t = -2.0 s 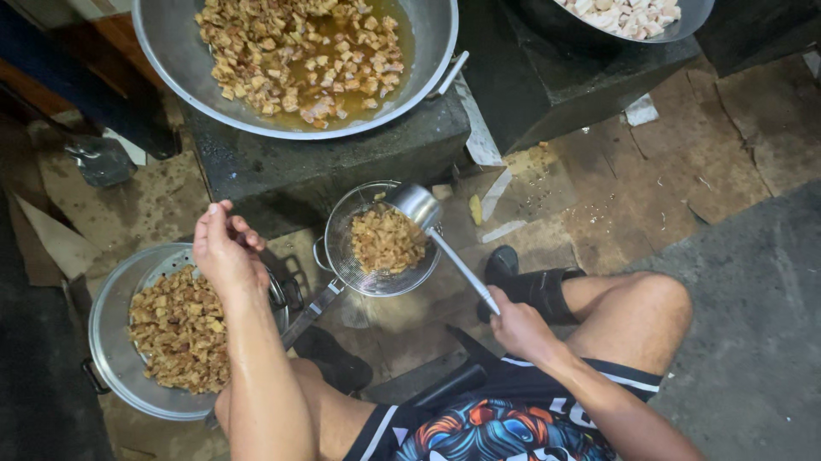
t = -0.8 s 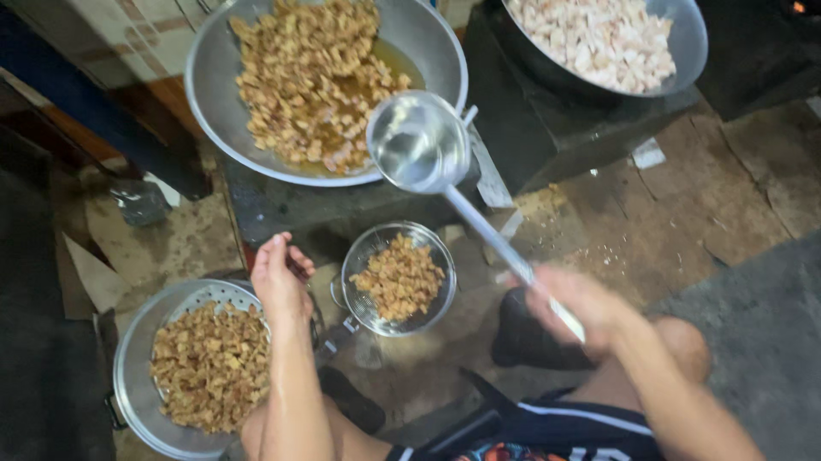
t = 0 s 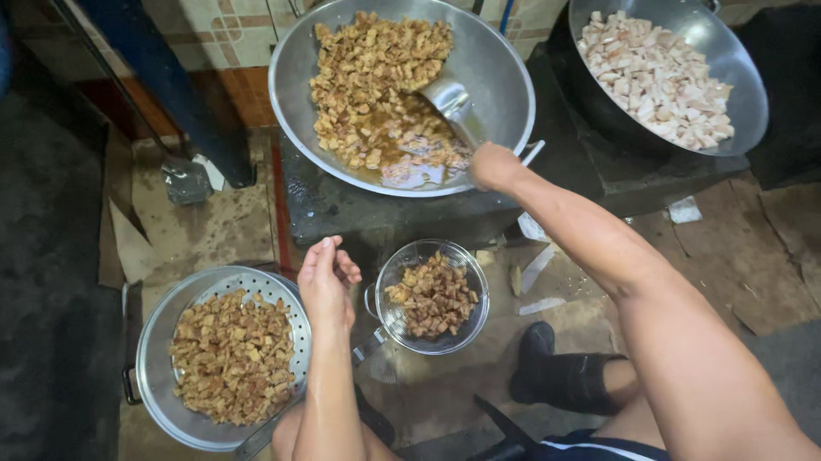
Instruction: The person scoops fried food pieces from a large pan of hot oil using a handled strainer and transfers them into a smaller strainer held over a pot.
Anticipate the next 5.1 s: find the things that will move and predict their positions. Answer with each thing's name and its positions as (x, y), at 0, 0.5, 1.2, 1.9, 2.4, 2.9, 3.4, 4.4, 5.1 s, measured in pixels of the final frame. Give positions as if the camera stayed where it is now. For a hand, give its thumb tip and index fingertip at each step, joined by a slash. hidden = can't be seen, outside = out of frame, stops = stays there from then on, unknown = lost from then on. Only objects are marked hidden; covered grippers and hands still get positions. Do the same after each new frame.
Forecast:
long-handled steel ladle: (450, 101) (393, 147) (395, 132) (487, 221) (482, 283) (478, 262) (455, 271) (491, 270) (414, 128)
right hand: (488, 178)/(489, 173) (420, 199)/(421, 206) (444, 197)/(467, 197) (595, 368)/(582, 357) (536, 392)/(537, 384) (530, 366)/(534, 353) (533, 378)/(533, 354) (552, 376)/(556, 346) (511, 244)/(501, 230)

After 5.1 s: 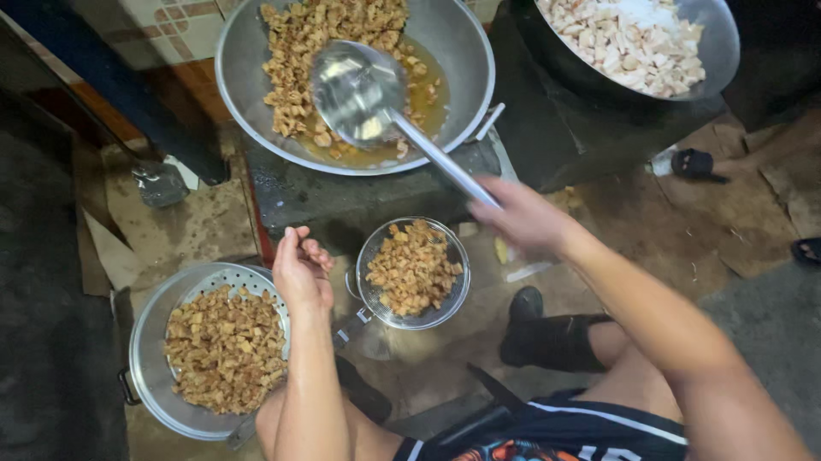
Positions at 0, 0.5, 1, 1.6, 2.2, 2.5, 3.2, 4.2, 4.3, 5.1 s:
long-handled steel ladle: (364, 99) (291, 77) (399, 63) (404, 79) (323, 111) (326, 103) (427, 156) (470, 249) (469, 241) (465, 240)
left hand: (286, 231)/(304, 231) (277, 231)/(294, 232) (281, 234)/(300, 233) (274, 232)/(295, 231) (266, 233)/(286, 232) (263, 231)/(283, 230) (275, 228)/(295, 230) (277, 234)/(297, 235) stops
right hand: (476, 211)/(467, 199) (386, 130)/(367, 99) (479, 126)/(477, 90) (454, 161)/(454, 148) (378, 168)/(382, 171) (387, 160)/(404, 160) (547, 282)/(527, 272) (519, 354)/(522, 341) (520, 350)/(521, 330) (520, 354)/(520, 328)

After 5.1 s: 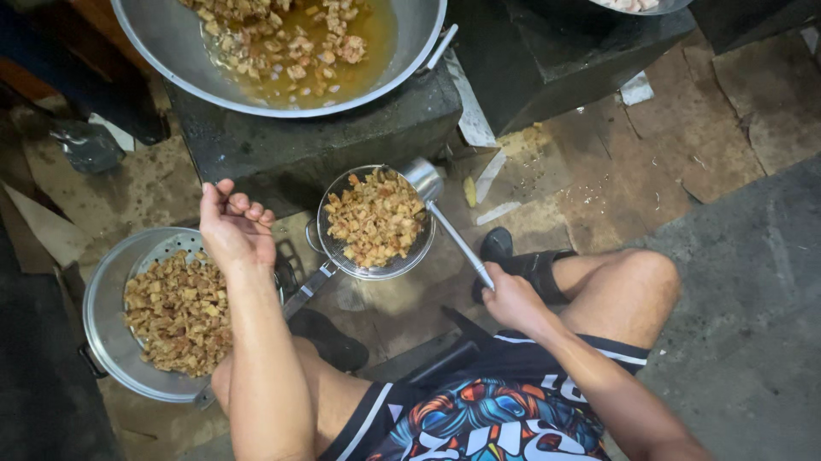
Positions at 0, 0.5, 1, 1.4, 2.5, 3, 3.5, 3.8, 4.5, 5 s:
long-handled steel ladle: (423, 183) (414, 186) (409, 189) (396, 191) (416, 177) (412, 190) outside outside (265, 44) (254, 39)
left hand: (205, 191)/(228, 191) (205, 190)/(227, 192) (202, 192)/(226, 194) (200, 192)/(225, 193) (192, 194)/(217, 194) (217, 187)/(239, 189) (218, 188)/(237, 188) (200, 194)/(222, 191) (190, 198)/(211, 195) (192, 195)/(214, 195)
right hand: (486, 292)/(485, 267) (482, 295)/(481, 267) (480, 298)/(478, 267) (486, 298)/(482, 267) (500, 289)/(500, 255) (521, 296)/(494, 299) (424, 71)/(435, 67) (404, 75)/(408, 61) (330, 118)/(323, 119) (328, 97)/(344, 96)

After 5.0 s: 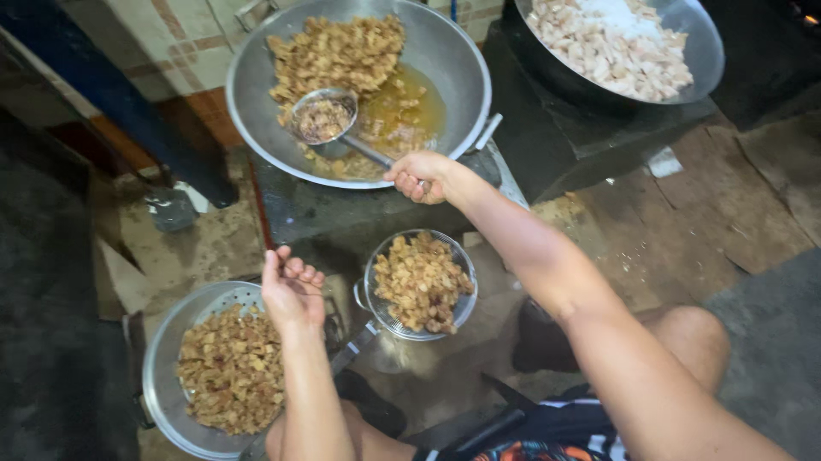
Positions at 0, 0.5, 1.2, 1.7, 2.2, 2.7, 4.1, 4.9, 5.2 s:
long-handled steel ladle: (328, 120) (404, 143) (464, 249) (472, 242) (455, 240) (446, 239) (425, 113) (375, 87) (328, 103)
left hand: (265, 249)/(283, 250) (278, 242)/(296, 243) (289, 242)/(308, 244) (287, 244)/(306, 245) (283, 245)/(302, 246) (285, 244)/(304, 246) (294, 236)/(312, 238) (279, 245)/(298, 243) (267, 247)/(288, 245)
right hand: (384, 167)/(399, 167) (521, 250)/(510, 244) (537, 354)/(533, 344) (535, 345)/(538, 333) (525, 351)/(528, 333) (531, 350)/(530, 329) (529, 225)/(517, 224) (398, 156)/(402, 168) (362, 172)/(364, 179)

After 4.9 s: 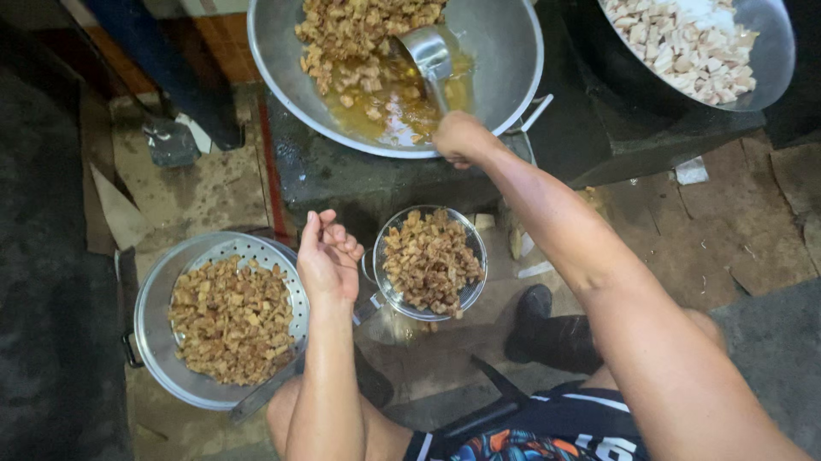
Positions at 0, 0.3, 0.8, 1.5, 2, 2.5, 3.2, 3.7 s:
long-handled steel ladle: (427, 56) (374, 67) (331, 75) (432, 109) (489, 221) (487, 252) (474, 230) (482, 220)
left hand: (308, 217)/(329, 218) (296, 218)/(318, 218) (285, 223)/(307, 222) (313, 213)/(334, 216) (322, 225)/(343, 229) (334, 219)/(355, 224) (340, 220)/(361, 225) (330, 223)/(353, 226)
right hand: (438, 136)/(441, 150) (398, 149)/(399, 156) (377, 133)/(386, 136) (536, 221)/(520, 218) (603, 363)/(585, 353) (551, 364)/(546, 353) (538, 353)/(542, 330) (546, 354)/(551, 321)

